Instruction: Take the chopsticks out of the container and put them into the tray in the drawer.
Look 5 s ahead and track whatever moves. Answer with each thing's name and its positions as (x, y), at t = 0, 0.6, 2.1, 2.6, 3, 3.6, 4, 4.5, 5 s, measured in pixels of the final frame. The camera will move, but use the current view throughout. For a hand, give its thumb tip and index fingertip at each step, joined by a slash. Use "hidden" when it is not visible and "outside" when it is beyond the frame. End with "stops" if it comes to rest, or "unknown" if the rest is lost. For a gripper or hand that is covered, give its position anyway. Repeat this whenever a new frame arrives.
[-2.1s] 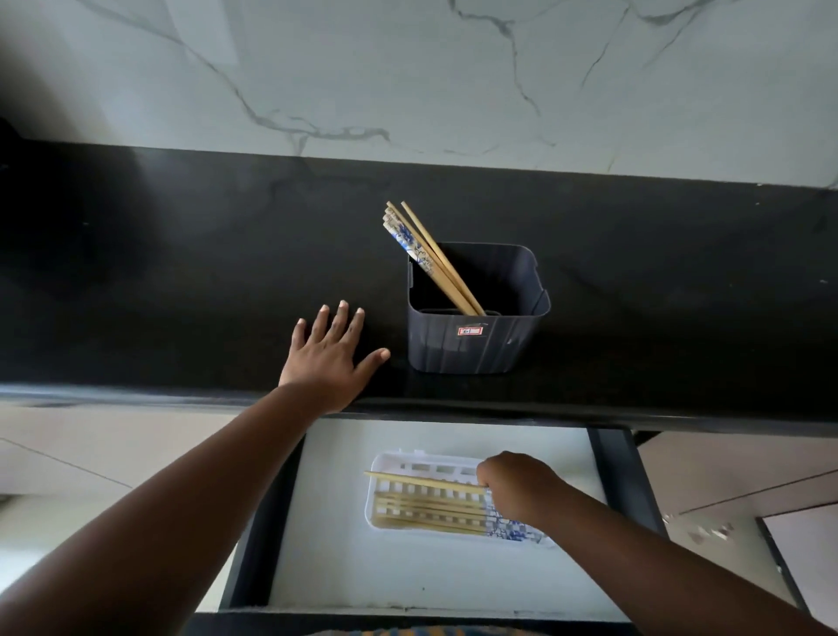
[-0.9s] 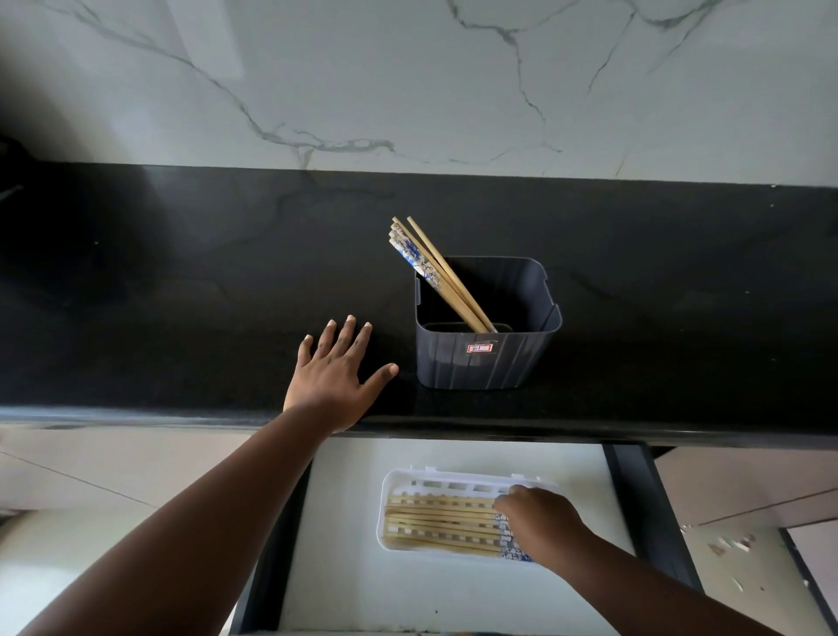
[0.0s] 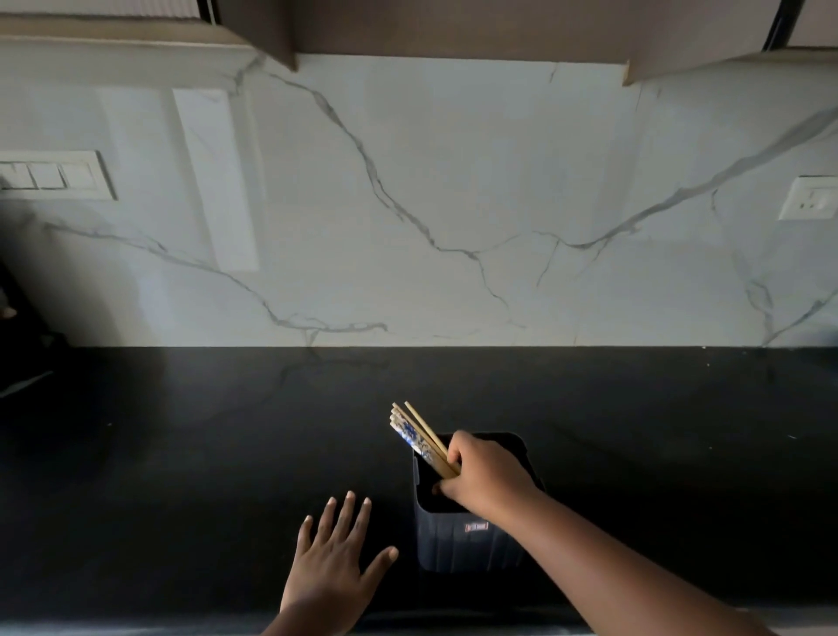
pair of wooden chopsticks with blue-white ends: (443, 459) (442, 462) (444, 345) (447, 396) (444, 388) (482, 439) outside outside hidden
left hand: (390, 544)/(363, 489) (394, 545)/(364, 490) (436, 356)/(454, 358) (448, 396)/(475, 399) (445, 395)/(463, 392) (466, 450)/(469, 454) (390, 554)/(367, 507) stops
right hand: (437, 484)/(453, 464) (451, 471)/(452, 462) (490, 327)/(436, 321) (473, 367)/(436, 366) (481, 342)/(474, 295) (465, 435)/(469, 426) outside outside outside

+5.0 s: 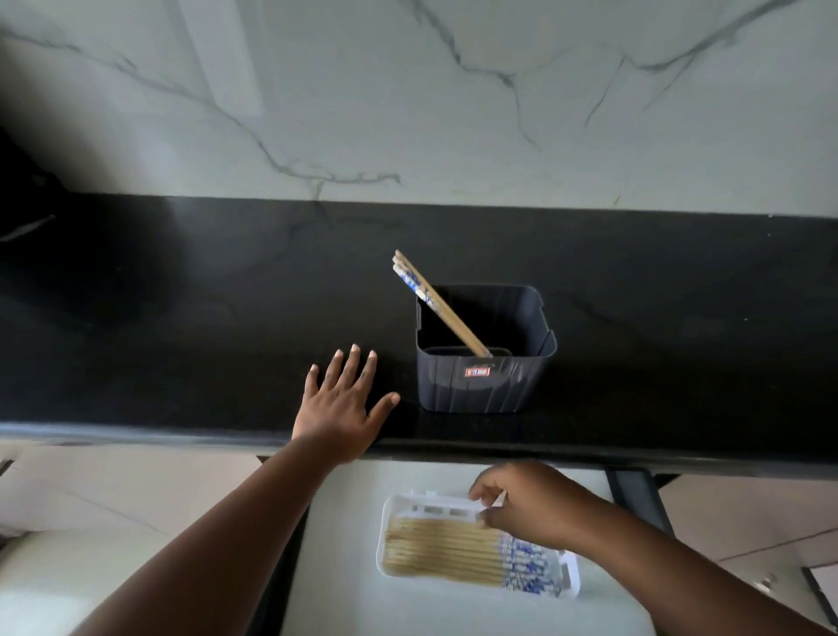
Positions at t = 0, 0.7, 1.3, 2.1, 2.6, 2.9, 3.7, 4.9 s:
pair of wooden chopsticks with blue-white ends: (445, 308) (448, 310) (458, 305) (481, 188) (480, 191) (457, 195) (467, 502) (460, 523)
left hand: (391, 393)/(370, 349) (396, 374)/(374, 376) (397, 373)/(376, 356) (454, 243)/(510, 226) (453, 63)/(460, 56) (453, 88)/(450, 95) (386, 366)/(368, 344) (390, 386)/(368, 342)
right hand: (478, 520)/(467, 502) (444, 313)/(455, 294) (448, 313)/(453, 288) (470, 119)/(463, 113) (492, 102)/(478, 91) (448, 159)/(441, 141) (462, 503)/(461, 516) (476, 507)/(455, 504)

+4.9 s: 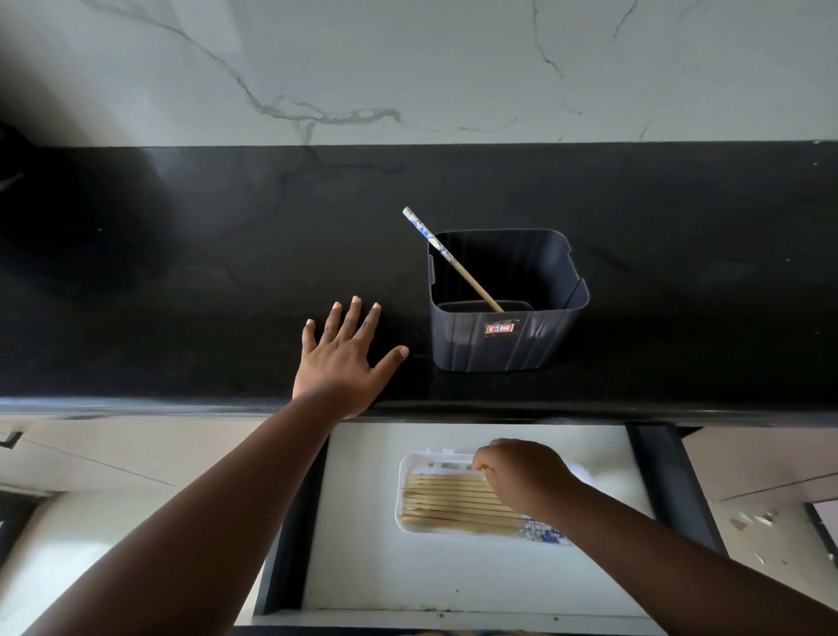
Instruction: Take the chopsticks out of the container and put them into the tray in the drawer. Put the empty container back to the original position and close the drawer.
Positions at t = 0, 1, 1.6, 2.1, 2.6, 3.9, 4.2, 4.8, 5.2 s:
kitchen drawer with black handle: (481, 525) (481, 525) (481, 525) (481, 525) (481, 525) (481, 525) (481, 525) (481, 525) (504, 562)
single wooden chopstick with blue-white end: (457, 265) (463, 269) (473, 118) outside (501, 252) (485, 494) (488, 494) hidden hidden
left hand: (401, 349)/(375, 302) (400, 346)/(370, 298) (447, 211)/(497, 172) outside outside/(431, 42) (423, 339)/(392, 295) (421, 339)/(392, 296) (408, 418)/(381, 356) outside/(392, 541)
right hand: (495, 467)/(472, 464) (477, 281)/(477, 291) (467, 53)/(477, 76) (475, 72)/(460, 62) (490, 284)/(485, 274) (511, 498)/(500, 500) (526, 503)/(511, 505) (531, 532)/(523, 536) outside

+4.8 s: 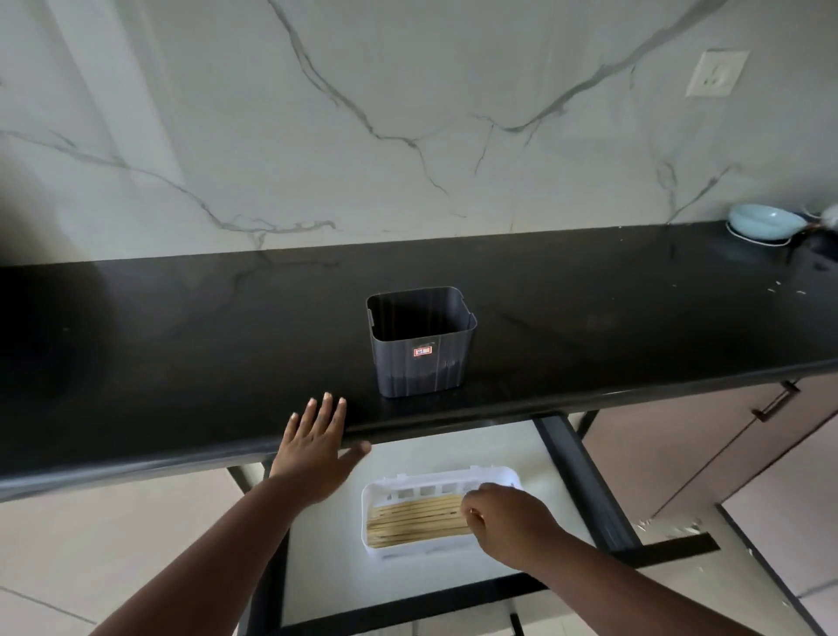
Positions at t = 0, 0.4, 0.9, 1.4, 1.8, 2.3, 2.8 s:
dark gray plastic container: (420, 341) (420, 341) (420, 341) (420, 341) (420, 341) (420, 341) (411, 293)
kitchen drawer with black handle: (432, 527) (447, 527) (457, 535) (451, 511) (433, 470) (423, 441) hidden
left hand: (364, 437)/(338, 394) (406, 607)/(361, 524) outside (390, 632)/(341, 578) (360, 561)/(344, 485) (379, 357)/(334, 317) (381, 275)/(368, 267)
right hand: (470, 508)/(466, 517) (522, 595)/(507, 570) outside (548, 604)/(524, 530) (504, 498)/(489, 440) (476, 355)/(475, 344) (442, 261)/(437, 259)

